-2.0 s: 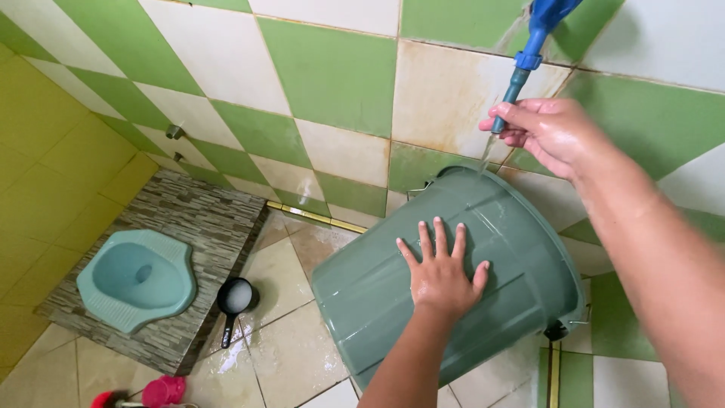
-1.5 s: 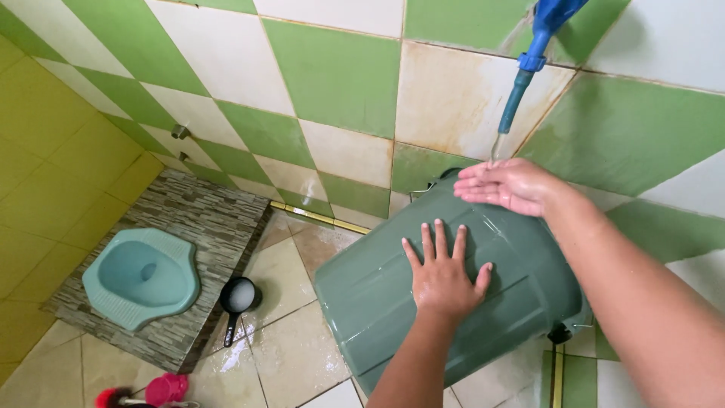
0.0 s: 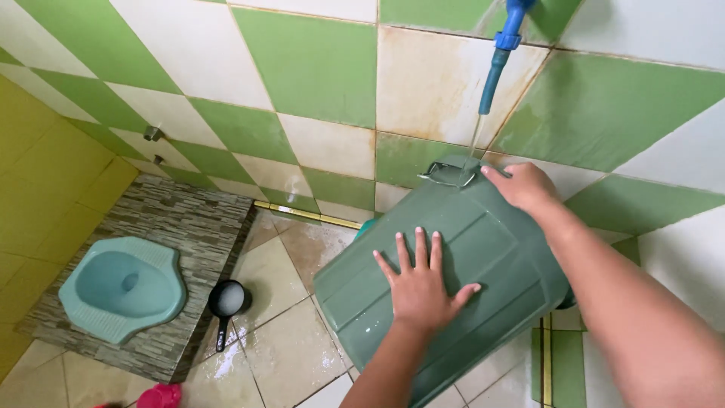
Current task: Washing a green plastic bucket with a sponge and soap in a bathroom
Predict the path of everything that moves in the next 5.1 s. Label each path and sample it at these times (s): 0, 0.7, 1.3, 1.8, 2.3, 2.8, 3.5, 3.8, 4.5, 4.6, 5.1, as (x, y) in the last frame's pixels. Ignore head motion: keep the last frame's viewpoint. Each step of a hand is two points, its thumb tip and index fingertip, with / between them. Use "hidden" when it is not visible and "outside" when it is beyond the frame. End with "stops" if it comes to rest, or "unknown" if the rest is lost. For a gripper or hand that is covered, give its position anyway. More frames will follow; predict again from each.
large green plastic bucket: (444, 274) (455, 276) (449, 277) (434, 269) (437, 261) (441, 275) (421, 263) (438, 249) (431, 244) (430, 243) (432, 255)
left hand: (474, 290)/(436, 235) (472, 150)/(489, 153) (476, 164)/(490, 171) (396, 225)/(390, 219) (472, 273)/(447, 230) (454, 288)/(444, 267) (427, 315)/(388, 296) (397, 321)/(400, 324) (344, 286)/(298, 254) (346, 279)/(308, 234) (425, 191)/(430, 183)
right hand: (486, 169)/(504, 180) (513, 198)/(526, 218) (506, 194)/(520, 207) (516, 200)/(523, 224) (542, 207)/(528, 199) (471, 179)/(503, 199) (435, 245)/(463, 234) (403, 330)/(412, 317) (432, 254)/(424, 256) (448, 214)/(440, 212) (469, 149)/(461, 145)

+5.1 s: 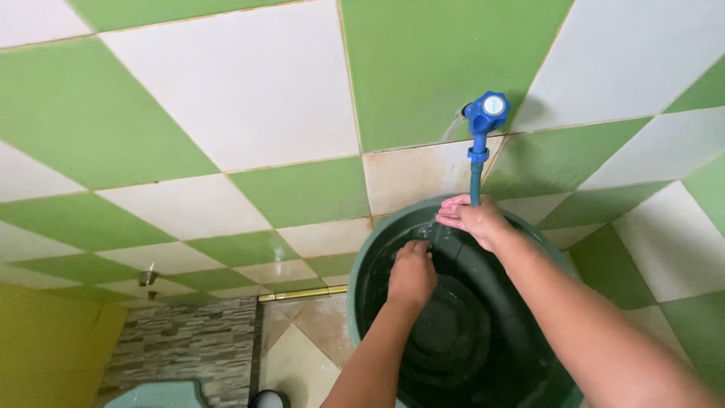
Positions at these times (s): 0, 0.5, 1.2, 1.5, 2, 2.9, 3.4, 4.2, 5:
large green plastic bucket: (459, 312) (473, 296) (440, 300) (426, 314) (428, 372) (428, 349) (411, 323) (429, 331) (420, 336)
left hand: (428, 255)/(428, 244) (487, 222)/(492, 197) (347, 259)/(331, 237) (326, 304)/(309, 300) (330, 341)/(313, 327) (341, 330)/(314, 301) (324, 263)/(305, 263) (355, 295)/(315, 282) (447, 376)/(429, 357)
right hand: (453, 209)/(443, 205) (491, 222)/(489, 210) (448, 216)/(438, 215) (457, 239)/(446, 238) (460, 261)/(447, 257) (434, 238)/(425, 240) (467, 265)/(459, 240) (528, 308)/(533, 304) (498, 307)/(483, 305)

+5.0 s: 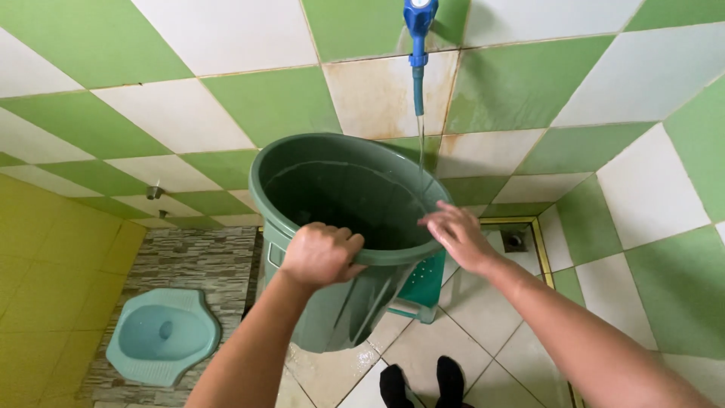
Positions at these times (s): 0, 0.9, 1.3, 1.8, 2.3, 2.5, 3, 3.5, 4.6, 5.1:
large green plastic bucket: (346, 232) (378, 273) (370, 278) (382, 277) (369, 255) (392, 251) (417, 237) (390, 233) (341, 245) (327, 269)
left hand: (364, 268)/(350, 250) (421, 280)/(418, 270) (290, 229)/(299, 239) (311, 197)/(307, 202) (370, 239)/(370, 241) (314, 198)/(315, 208) (373, 205)/(375, 212) (353, 187)/(346, 199) (300, 352)/(321, 347) (220, 328)/(226, 325)
right hand: (428, 221)/(422, 224) (338, 241)/(349, 230) (401, 259)/(404, 240) (360, 257)/(386, 236) (336, 200)/(339, 195) (432, 310)/(418, 277) (380, 202)/(390, 200) (388, 231)/(384, 218) (334, 289)/(346, 284) (382, 195)/(420, 209)

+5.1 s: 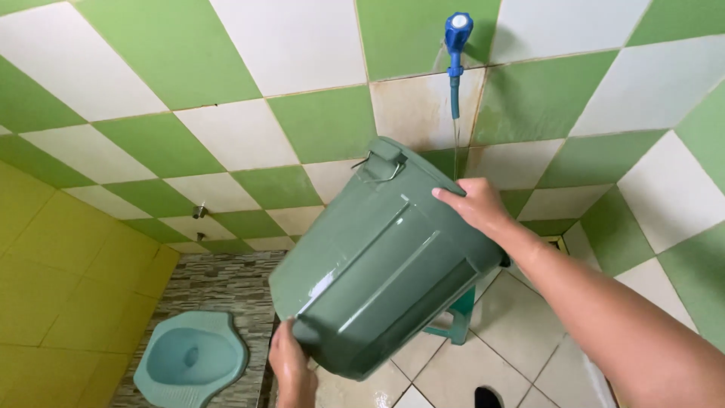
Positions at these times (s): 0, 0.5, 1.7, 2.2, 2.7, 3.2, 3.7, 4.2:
large green plastic bucket: (387, 258) (364, 229) (442, 222) (452, 214) (456, 207) (456, 207) (456, 207) (437, 221)
left hand: (290, 318)/(291, 318) (257, 232)/(245, 221) (337, 278)/(336, 283) (407, 270)/(387, 268) (412, 218)/(405, 212) (448, 193)/(455, 189) (427, 186)/(426, 193) (351, 229)/(337, 227)
right hand: (434, 192)/(470, 201) (476, 185)/(480, 196) (414, 235)/(436, 234) (433, 300)/(444, 285) (457, 166)/(451, 167) (455, 166)/(451, 172) (438, 165)/(430, 171) (409, 183)/(403, 188)

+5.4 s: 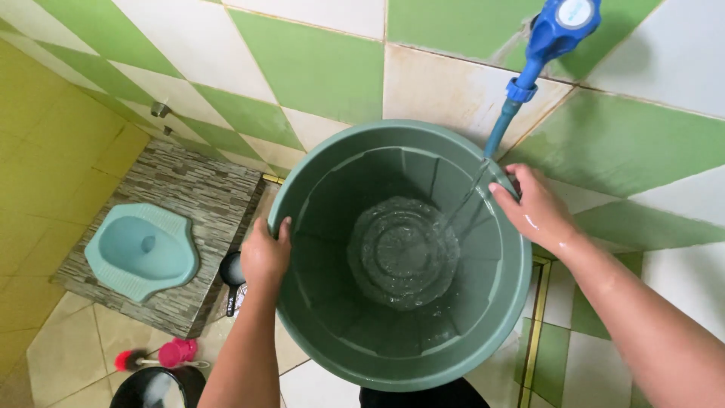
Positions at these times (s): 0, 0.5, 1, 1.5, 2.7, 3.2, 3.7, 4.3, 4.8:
large green plastic bucket: (401, 254) (396, 256) (357, 230) (340, 195) (386, 226) (381, 257) (460, 285) (613, 312) (515, 269)
left hand: (288, 221)/(272, 235) (305, 209)/(293, 204) (306, 201)/(306, 168) (300, 199)/(304, 159) (289, 205)/(284, 181) (280, 215)/(271, 202) (357, 218)/(347, 219) (476, 230)/(478, 230) (378, 194)/(380, 201)
right hand: (494, 186)/(507, 170) (493, 196)/(497, 194) (394, 262)/(394, 266) (295, 271)/(294, 273) (299, 288)/(296, 271) (493, 232)/(520, 215) (620, 257)/(610, 261) (629, 239)/(671, 259) (704, 274)/(713, 245)

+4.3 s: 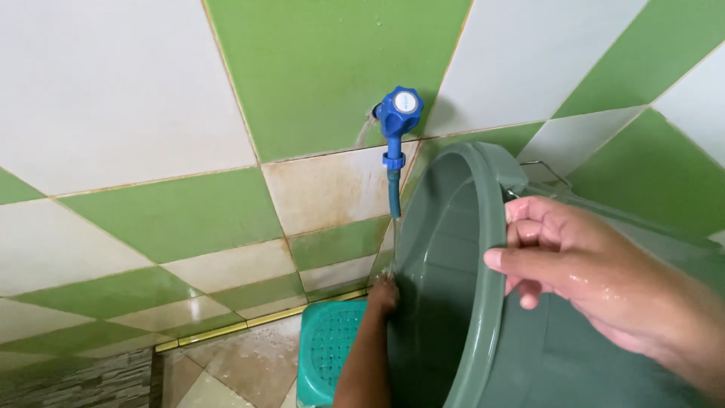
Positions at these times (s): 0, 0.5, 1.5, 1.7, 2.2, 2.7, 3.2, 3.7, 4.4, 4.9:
large green plastic bucket: (515, 289) (442, 303) (404, 366) (377, 364) (353, 385) outside outside outside outside (396, 358)
left hand: (395, 278)/(396, 276) (301, 305)/(307, 310) (298, 384)/(295, 397) (269, 398)/outside (295, 390)/(285, 406) outside outside outside outside outside
right hand: (490, 258)/(516, 259) (537, 245)/(528, 223) (467, 292)/(467, 273) (443, 281)/(441, 264) (404, 308)/(410, 281) outside (387, 320)/(386, 334) (419, 389)/(414, 374) (410, 393)/(424, 369) outside

